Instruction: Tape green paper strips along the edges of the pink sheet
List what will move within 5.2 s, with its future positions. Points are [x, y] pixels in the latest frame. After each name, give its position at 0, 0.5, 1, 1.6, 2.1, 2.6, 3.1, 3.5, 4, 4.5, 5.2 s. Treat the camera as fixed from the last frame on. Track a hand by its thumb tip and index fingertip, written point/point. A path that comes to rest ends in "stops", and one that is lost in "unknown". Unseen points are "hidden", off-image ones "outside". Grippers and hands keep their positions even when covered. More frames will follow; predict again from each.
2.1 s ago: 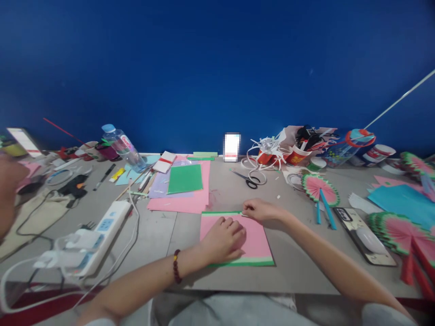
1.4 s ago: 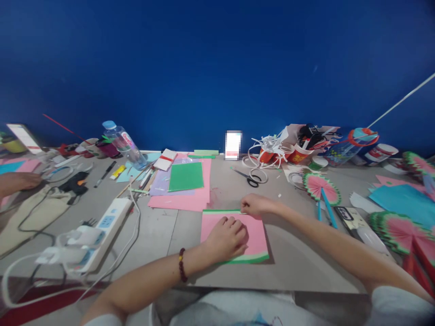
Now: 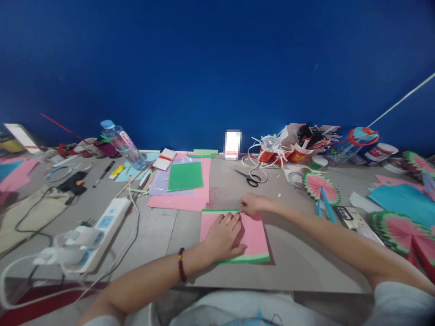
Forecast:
left hand: [246, 247]/[241, 224] [246, 247]/[242, 223] [245, 248]/[243, 222] [245, 249]/[243, 223] [245, 248]/[244, 223] [245, 248]/[244, 224] [245, 248]/[244, 223] [247, 247]/[246, 222] [251, 244]/[247, 217] stops
right hand: [243, 212]/[245, 215] [244, 212]/[246, 214] [251, 216]/[246, 210] [252, 212]/[252, 208] [254, 212]/[253, 208] [255, 212]/[253, 208] [254, 211]/[253, 208] [254, 212]/[253, 209] [258, 206]/[256, 207] [257, 231]/[245, 220] [260, 206]/[256, 205]

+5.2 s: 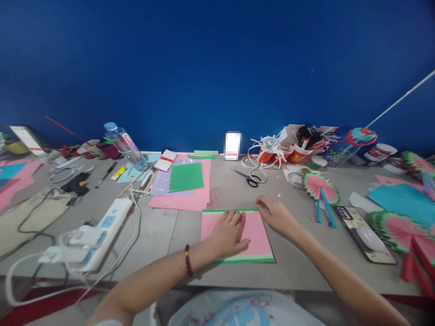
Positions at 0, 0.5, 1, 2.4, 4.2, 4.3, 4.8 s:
small light green paper piece: hidden hidden hidden hidden hidden [253, 199] [247, 191]
left hand: [250, 243]/[247, 216] [248, 241]/[246, 215] [248, 241]/[246, 215] [251, 251]/[245, 217] [262, 213]/[260, 214] [251, 201]/[253, 205] [246, 193]/[246, 192]
right hand: [260, 206]/[256, 205] [268, 166]/[266, 166] [268, 166]/[267, 167] [259, 210]/[262, 213] [240, 207]/[237, 207] [242, 200]/[241, 204] [248, 191]/[248, 193]

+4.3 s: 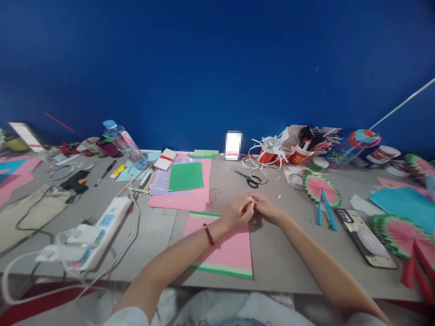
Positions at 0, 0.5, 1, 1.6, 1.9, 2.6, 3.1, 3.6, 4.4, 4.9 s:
thin white tape roll: [258, 177] [258, 177] [258, 177] [245, 176] [249, 177] [250, 178] [249, 179] [245, 179] [248, 181] [253, 185]
small light green paper piece: [254, 200] [247, 192] [246, 193] hidden hidden hidden hidden hidden [242, 189] [237, 184]
left hand: [251, 203]/[253, 206] [246, 194]/[247, 193] [247, 194]/[245, 198] [245, 196]/[247, 197] [248, 199]/[250, 200] [247, 199]/[250, 198] [248, 200]/[251, 199] [248, 200]/[250, 199] [241, 190]/[241, 192] [237, 184]/[237, 186]
right hand: [242, 201]/[241, 204] [249, 192]/[249, 194] [261, 183]/[257, 181] [248, 188]/[246, 186] [249, 187]/[248, 185] [248, 188]/[247, 186] [248, 189]/[245, 187] [249, 189]/[245, 186] [248, 187]/[248, 182] [249, 186]/[251, 187]

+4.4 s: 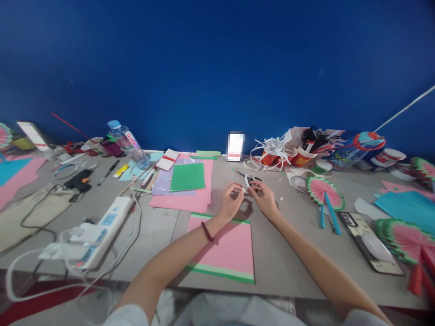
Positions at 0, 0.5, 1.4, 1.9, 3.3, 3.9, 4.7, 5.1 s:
thin white tape roll: [249, 183] [254, 186] [254, 192] [255, 193] hidden hidden hidden hidden
right hand: [250, 189]/[250, 183] [250, 188]/[252, 188] [246, 190]/[249, 193] [247, 189]/[249, 193] [246, 190]/[249, 193] [244, 192]/[243, 196] [249, 192]/[245, 194] [249, 193]/[246, 194]

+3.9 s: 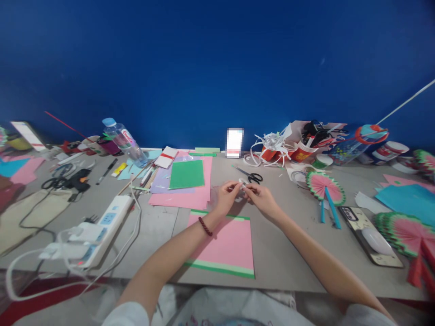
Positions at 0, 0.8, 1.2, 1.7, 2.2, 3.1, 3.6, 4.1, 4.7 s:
small light green paper piece: [241, 183] [245, 184] [245, 185] [245, 189] [246, 190] [242, 187] [242, 187] [245, 188] [247, 188]
right hand: [244, 189]/[242, 192] [249, 188]/[245, 191] [248, 190]/[246, 191] [247, 188]/[247, 194] [248, 190]/[248, 195] [262, 179]/[264, 185] [256, 181]/[255, 177] [247, 187]/[248, 189] [249, 188]/[251, 189]

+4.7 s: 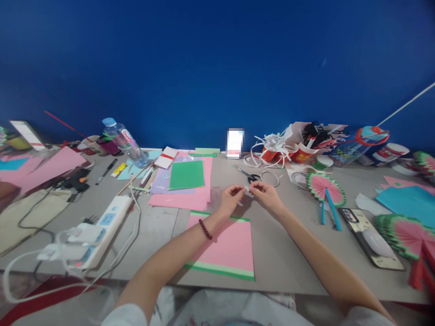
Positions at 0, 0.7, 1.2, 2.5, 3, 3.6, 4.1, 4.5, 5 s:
right hand: [249, 189]/[251, 190] [249, 189]/[246, 190] [250, 191]/[246, 192] [249, 191]/[245, 193] [248, 190]/[244, 192] [249, 192]/[245, 193] [252, 184]/[251, 187] [271, 158]/[270, 158] [276, 145]/[276, 147]

